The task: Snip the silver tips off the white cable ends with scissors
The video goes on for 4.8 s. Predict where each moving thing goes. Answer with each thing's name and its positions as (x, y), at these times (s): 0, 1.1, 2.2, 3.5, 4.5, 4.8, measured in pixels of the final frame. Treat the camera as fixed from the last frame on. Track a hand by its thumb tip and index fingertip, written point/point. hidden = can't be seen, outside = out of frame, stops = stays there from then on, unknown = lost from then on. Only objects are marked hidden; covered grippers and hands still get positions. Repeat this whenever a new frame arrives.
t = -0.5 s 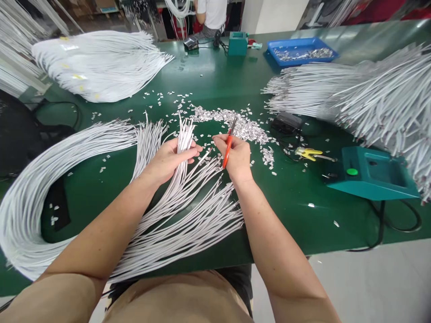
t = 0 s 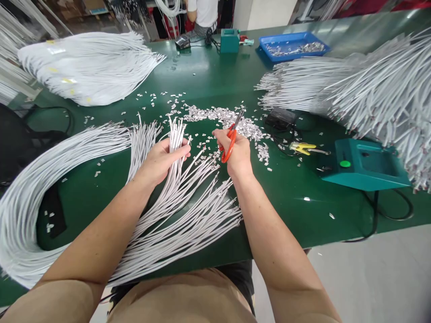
red-handled scissors: (231, 139) (205, 157) (217, 146) (219, 145) (203, 151) (204, 151)
left hand: (192, 147)/(188, 145) (194, 150)/(186, 146) (196, 151)/(188, 149) (196, 149)/(195, 145) (190, 147)/(190, 133) (190, 148)/(191, 134)
right hand: (215, 129)/(216, 137) (198, 154)/(206, 161) (199, 143)/(197, 144) (206, 139)/(200, 138) (203, 150)/(206, 157) (208, 149)/(208, 153)

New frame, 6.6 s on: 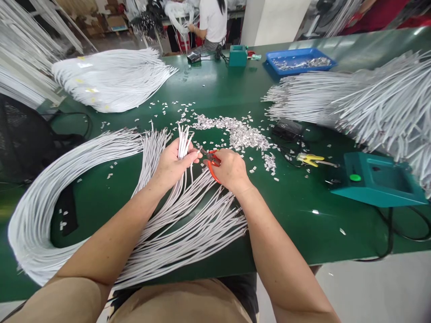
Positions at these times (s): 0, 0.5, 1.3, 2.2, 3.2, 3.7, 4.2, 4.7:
red-handled scissors: (211, 161) (223, 156) (223, 157) (220, 158) (210, 163) (215, 159) (222, 156) (233, 150)
small bunch of white cables: (182, 153) (186, 156) (184, 155) (187, 157) (182, 155) (182, 155) (186, 157) (190, 158)
left hand: (199, 153)/(192, 151) (203, 158)/(196, 151) (200, 153)/(194, 151) (202, 160)/(199, 154) (199, 159)/(193, 154) (199, 158)/(193, 153) (203, 160)/(196, 155) (202, 161)/(201, 155)
right hand: (209, 160)/(212, 166) (207, 152)/(206, 152) (207, 148)/(203, 150) (201, 153)/(199, 156) (208, 162)/(212, 169) (207, 161)/(210, 166) (205, 153)/(204, 154) (220, 144)/(218, 144)

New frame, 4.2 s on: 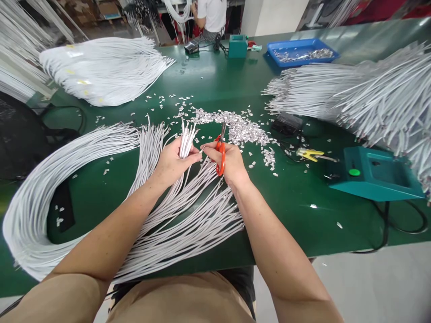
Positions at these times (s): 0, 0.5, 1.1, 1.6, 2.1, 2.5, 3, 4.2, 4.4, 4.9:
red-handled scissors: (221, 151) (232, 144) (220, 151) (209, 159) (209, 159) (212, 159) (223, 151) (222, 152) (222, 152) (228, 147)
right hand: (204, 148)/(202, 148) (219, 139)/(217, 138) (204, 145)/(205, 152) (203, 158)/(209, 164) (205, 158)/(210, 164) (208, 158)/(211, 163) (206, 147)/(202, 146) (203, 146)/(202, 147) (204, 146)/(202, 146) (209, 139)/(208, 143)

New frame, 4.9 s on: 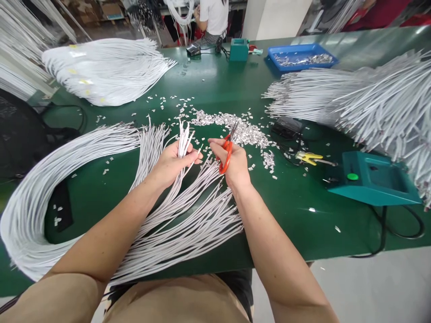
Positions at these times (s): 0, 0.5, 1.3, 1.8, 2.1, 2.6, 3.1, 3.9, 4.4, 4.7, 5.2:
red-handled scissors: (228, 149) (230, 149) (223, 152) (210, 160) (210, 161) (211, 160) (224, 152) (218, 154) (207, 157) (208, 156) (211, 157)
left hand: (201, 153)/(192, 151) (200, 156)/(199, 151) (205, 159)/(195, 154) (202, 155)/(193, 150) (200, 156)/(194, 151) (200, 152)/(193, 149) (203, 156)/(195, 151) (201, 156)/(191, 153) (201, 155)/(191, 153) (198, 155)/(201, 147) (199, 155)/(201, 149)
right hand: (209, 141)/(208, 145) (213, 139)/(211, 143) (206, 143)/(212, 160) (204, 158)/(211, 167) (207, 159)/(212, 167) (208, 157)/(213, 165) (204, 146)/(204, 149) (203, 149)/(205, 154) (204, 154)/(208, 159) (202, 154)/(207, 162) (201, 152)/(203, 160)

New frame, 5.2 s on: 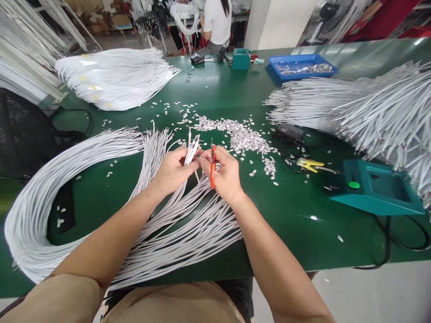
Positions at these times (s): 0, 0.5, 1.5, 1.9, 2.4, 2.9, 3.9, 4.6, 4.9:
red-handled scissors: (213, 162) (213, 167) (217, 160) (210, 163) (211, 162) (211, 161) (222, 157) (209, 162) (209, 162)
small bunch of white cables: (189, 159) (176, 150) (185, 155) (181, 155) (179, 153) (179, 153) (187, 160) (180, 155) (178, 155)
left hand: (202, 160)/(203, 154) (191, 149)/(191, 141) (200, 158)/(197, 155) (199, 156)/(191, 154) (197, 155)/(189, 153) (198, 154)/(191, 153) (203, 163)/(196, 158) (198, 157)/(191, 148) (196, 157)/(188, 150)
right hand: (203, 158)/(205, 166) (194, 163)/(196, 166) (209, 154)/(212, 163) (212, 160)/(213, 165) (205, 158)/(214, 167) (214, 158)/(216, 165) (208, 148)/(207, 154) (213, 158)/(214, 166) (210, 160)/(213, 167)

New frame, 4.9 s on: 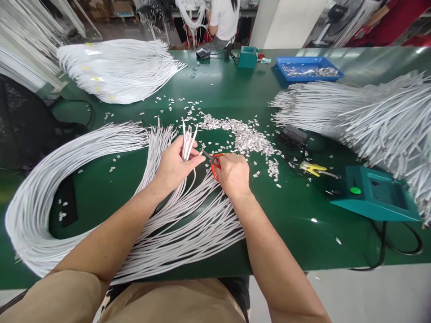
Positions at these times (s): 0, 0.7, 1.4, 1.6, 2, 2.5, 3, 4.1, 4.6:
red-handled scissors: (214, 162) (215, 162) (225, 161) (232, 159) (223, 162) (226, 162) (213, 169) (223, 162) (225, 162)
small bunch of white cables: (186, 154) (187, 154) (195, 158) (195, 157) (194, 157) (190, 155) (188, 154) (189, 155) (191, 157)
left hand: (204, 157)/(195, 150) (205, 156)/(196, 148) (212, 164)/(204, 155) (206, 162)/(206, 155) (206, 164)/(203, 156) (206, 162)/(198, 155) (204, 161)/(196, 155) (206, 163)/(197, 157) (206, 163)/(200, 159)
right hand: (215, 160)/(218, 167) (214, 158)/(219, 165) (213, 154)/(211, 158) (226, 153)/(224, 155) (211, 157)/(207, 158) (212, 154)/(214, 165) (207, 165)/(212, 174) (208, 159)/(206, 161) (210, 158)/(208, 159)

